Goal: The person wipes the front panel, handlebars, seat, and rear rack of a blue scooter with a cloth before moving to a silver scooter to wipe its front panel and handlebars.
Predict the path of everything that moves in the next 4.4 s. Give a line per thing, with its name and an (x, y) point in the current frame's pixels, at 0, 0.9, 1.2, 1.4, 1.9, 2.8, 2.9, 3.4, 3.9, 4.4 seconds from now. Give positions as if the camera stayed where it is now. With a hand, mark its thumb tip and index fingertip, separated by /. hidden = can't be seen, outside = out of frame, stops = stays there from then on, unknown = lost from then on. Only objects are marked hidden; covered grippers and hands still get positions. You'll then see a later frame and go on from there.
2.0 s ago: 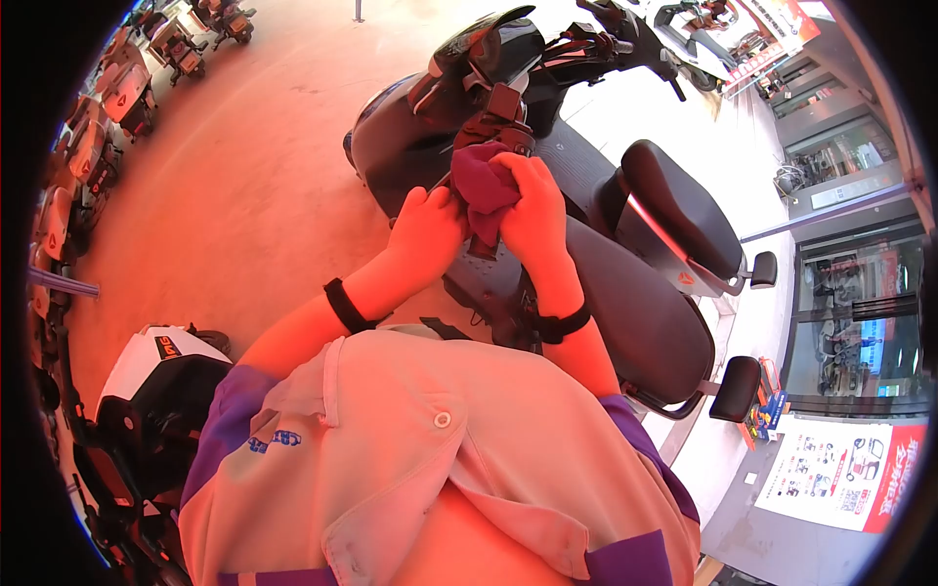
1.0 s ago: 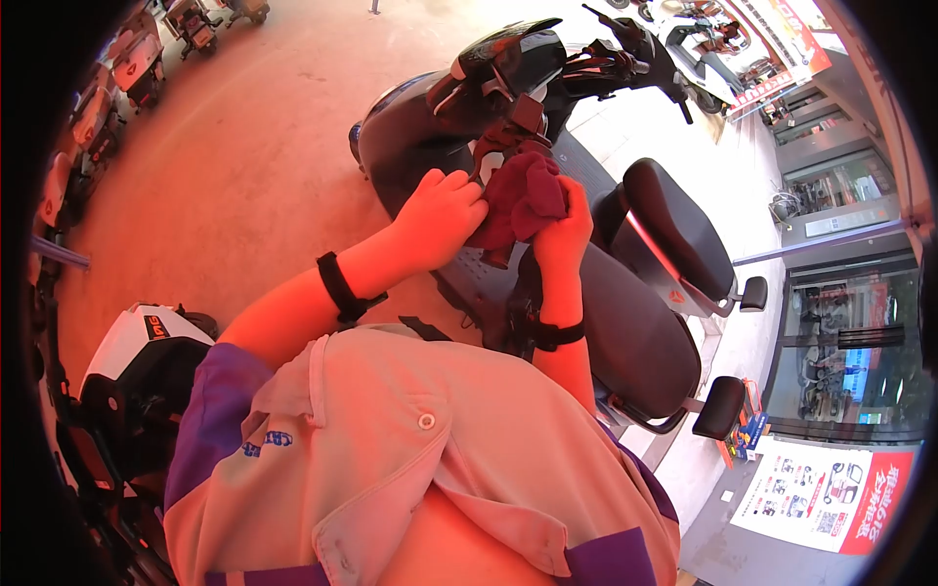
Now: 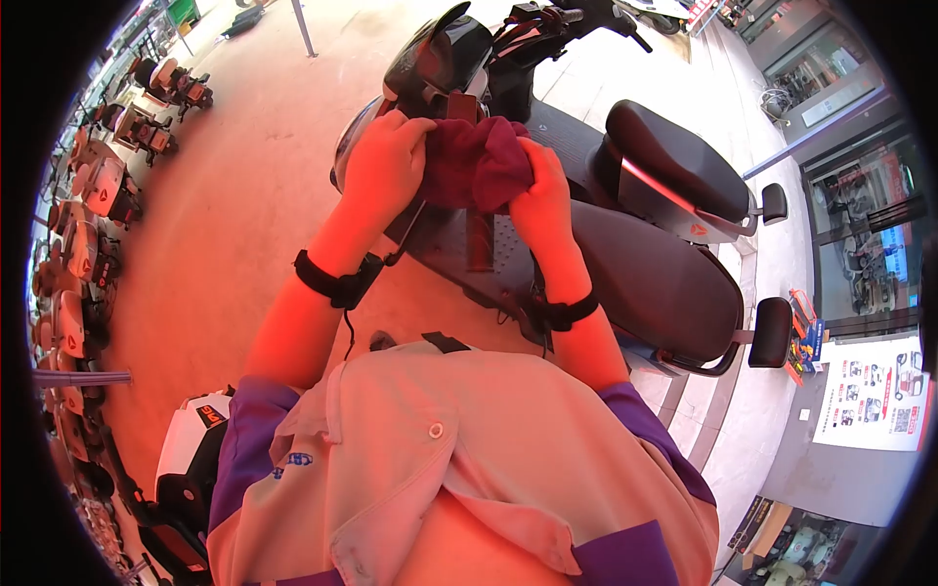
purple cleaning cloth: (475, 164) (517, 148) (496, 204) (500, 189) (491, 198) (498, 194) (487, 197) (487, 208) (484, 234) (488, 246)
left hand: (420, 137)/(430, 126) (438, 182)/(442, 144) (431, 217)/(469, 191) (438, 202)/(450, 194) (448, 207)/(465, 190) (443, 227)/(457, 214) (447, 235)/(457, 221) (425, 235)/(440, 217) (420, 252)/(442, 231) (436, 268)/(459, 259)
right hand: (511, 173)/(521, 145) (554, 137)/(538, 116) (525, 206)/(521, 202) (527, 183)/(530, 171) (506, 217)/(502, 201) (510, 187)/(516, 173) (480, 205)/(493, 180) (492, 214)/(505, 194) (485, 245)/(497, 218) (495, 255)/(501, 239)

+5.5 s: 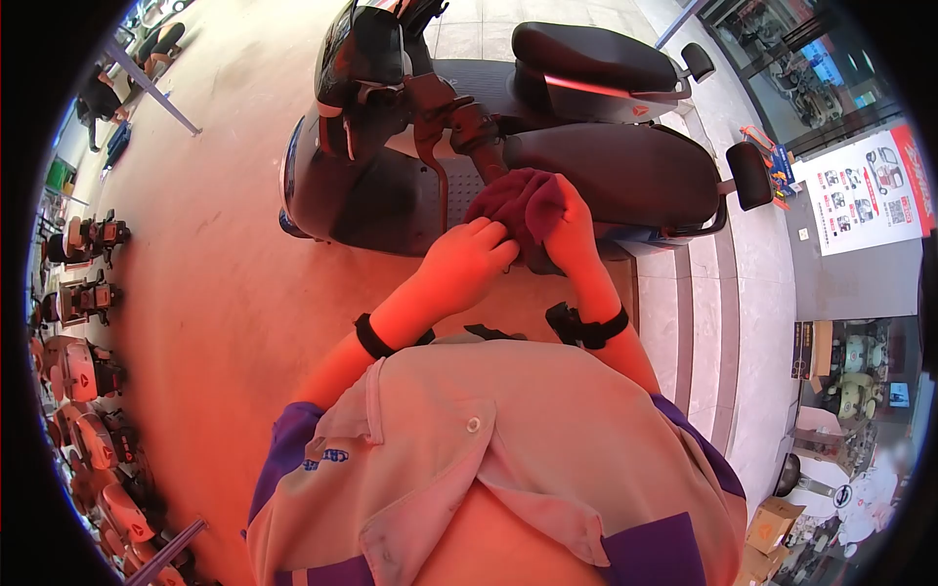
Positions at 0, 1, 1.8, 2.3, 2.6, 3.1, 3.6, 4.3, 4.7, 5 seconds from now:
purple cleaning cloth: (519, 207) (527, 186) (529, 194) (522, 186) (531, 207) (519, 195) (515, 190) (531, 206) (515, 195) (524, 199)
left hand: (495, 262)/(508, 254) (486, 215)/(506, 170) (482, 208)/(508, 166) (474, 227)/(493, 190) (489, 204)/(514, 175) (479, 199)/(498, 166) (465, 229)/(482, 207) (490, 203)/(512, 178) (471, 223)/(475, 212) (488, 229)/(490, 191)
right hand: (533, 200)/(533, 185) (534, 178)/(531, 168) (531, 181)/(512, 180) (527, 168)/(516, 156) (535, 179)/(514, 192) (526, 173)/(517, 179) (519, 172)/(516, 163) (526, 185)/(520, 184) (522, 179)/(514, 161) (528, 178)/(521, 158)

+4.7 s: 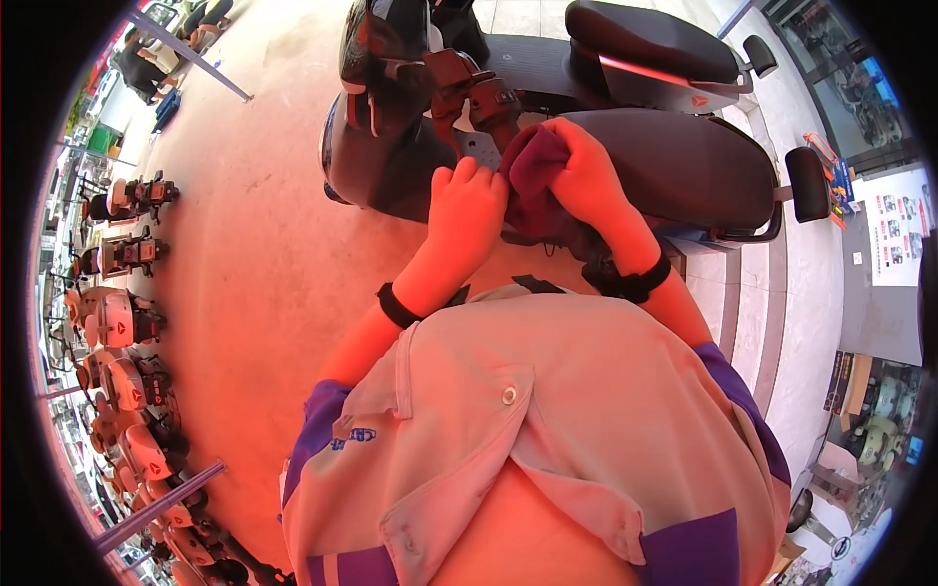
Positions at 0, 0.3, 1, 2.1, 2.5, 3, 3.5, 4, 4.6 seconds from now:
purple cleaning cloth: (533, 179) (543, 183) (531, 164) (538, 169) (565, 183) (577, 197) (569, 172) (434, 192) (337, 206)
left hand: (487, 205)/(491, 194) (504, 213)/(503, 173) (485, 188)/(492, 176) (497, 195)/(504, 193) (522, 179)/(534, 174) (523, 218)/(539, 211) (519, 222)/(550, 205) (395, 203)/(413, 180) (324, 199)/(331, 178)
right hand: (540, 161)/(532, 141) (549, 161)/(543, 138) (535, 136)/(534, 125) (542, 143)/(543, 126) (571, 153)/(572, 144) (591, 174)/(587, 158) (581, 144)/(579, 127) (470, 193)/(441, 167) (353, 216)/(331, 191)

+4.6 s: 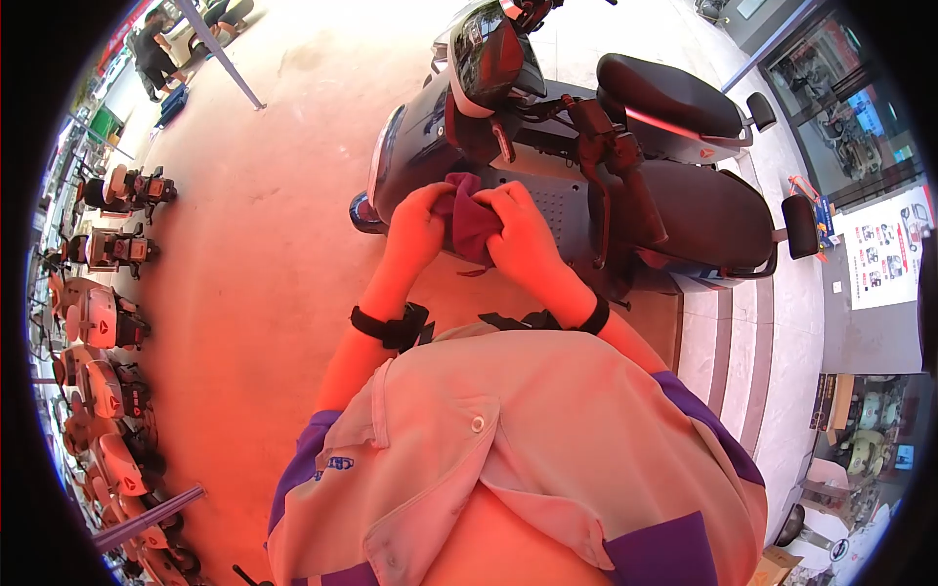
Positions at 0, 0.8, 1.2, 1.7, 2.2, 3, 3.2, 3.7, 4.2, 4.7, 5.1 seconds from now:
purple cleaning cloth: (467, 218) (507, 138) (491, 130) (501, 139) (489, 168) (434, 100) (428, 109) (425, 94) (415, 111) (345, 20) (363, 12)
left hand: (443, 210)/(453, 190) (461, 155)/(480, 141) (464, 150)/(478, 137) (473, 155)/(491, 142) (454, 152)/(477, 140) (420, 79)/(430, 76) (412, 94)/(426, 84) (417, 89)/(432, 80) (385, 123)/(394, 118) (322, 23)/(326, 18) (342, 16)/(343, 11)
right hand: (494, 230)/(478, 201) (525, 145)/(531, 140) (487, 137)/(492, 120) (520, 140)/(526, 136) (523, 142)/(524, 139) (433, 129)/(461, 109) (438, 140)/(455, 112) (419, 101)/(426, 85) (408, 120)/(411, 104) (367, 21)/(374, 16) (384, 8)/(389, 5)

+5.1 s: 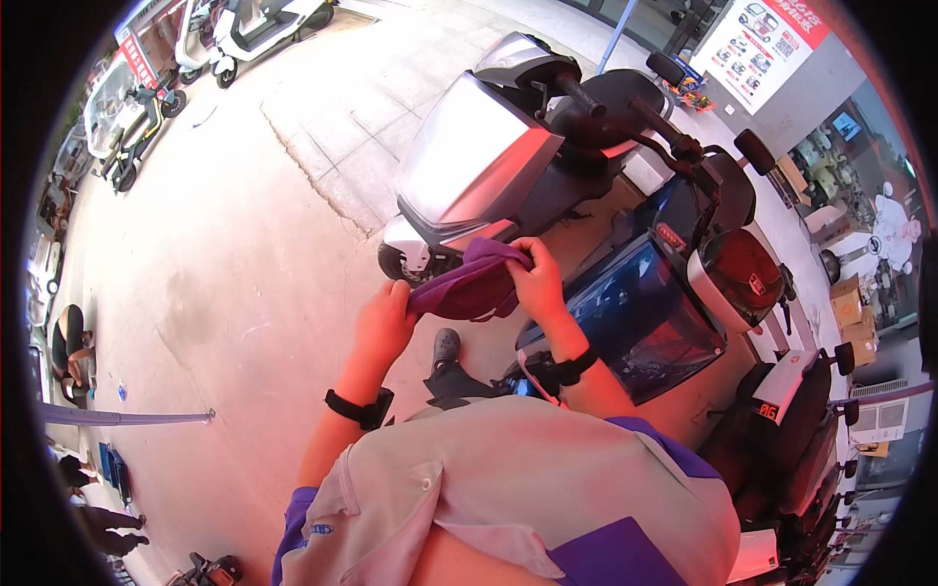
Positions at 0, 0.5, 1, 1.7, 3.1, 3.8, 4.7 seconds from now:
purple cleaning cloth: (469, 284) (431, 146) (524, 42) (524, 44) (573, 68) (599, 85) (577, 72)
left hand: (412, 308)/(404, 299) (398, 151)/(396, 147) (518, 69)/(515, 40) (509, 68)/(515, 47) (544, 53)/(552, 47) (583, 98)/(592, 85) (554, 90)/(564, 77)
right hand: (507, 258)/(512, 248) (460, 134)/(463, 122) (524, 65)/(532, 46) (520, 58)/(524, 48) (594, 85)/(601, 81) (601, 102)/(612, 96) (580, 93)/(583, 74)

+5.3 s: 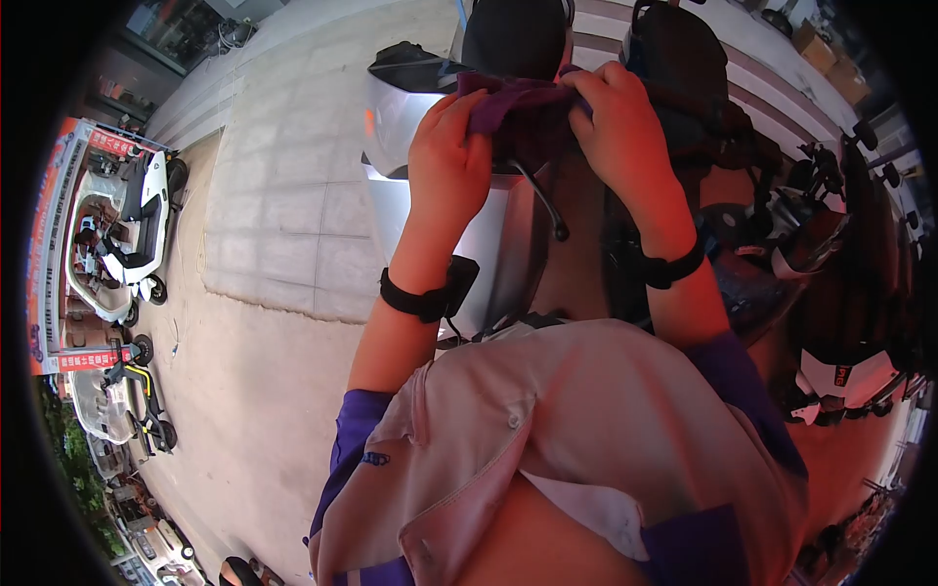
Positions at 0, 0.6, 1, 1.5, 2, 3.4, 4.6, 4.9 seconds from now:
purple cleaning cloth: (525, 111) (421, 195) (410, 140) (410, 165) (442, 133) (445, 131) (490, 223) (523, 206)
left hand: (473, 121)/(476, 96) (428, 204)/(397, 166) (436, 159)/(414, 112) (395, 117)/(379, 85) (496, 75)/(507, 72) (469, 79)/(485, 66) (489, 253)/(492, 224) (487, 226)/(498, 204)
right hand: (576, 113)/(560, 85) (454, 243)/(441, 227) (456, 204)/(437, 184) (441, 197)/(436, 174) (467, 170)/(457, 144) (476, 161)/(465, 151) (515, 238)/(512, 225) (563, 213)/(563, 196)

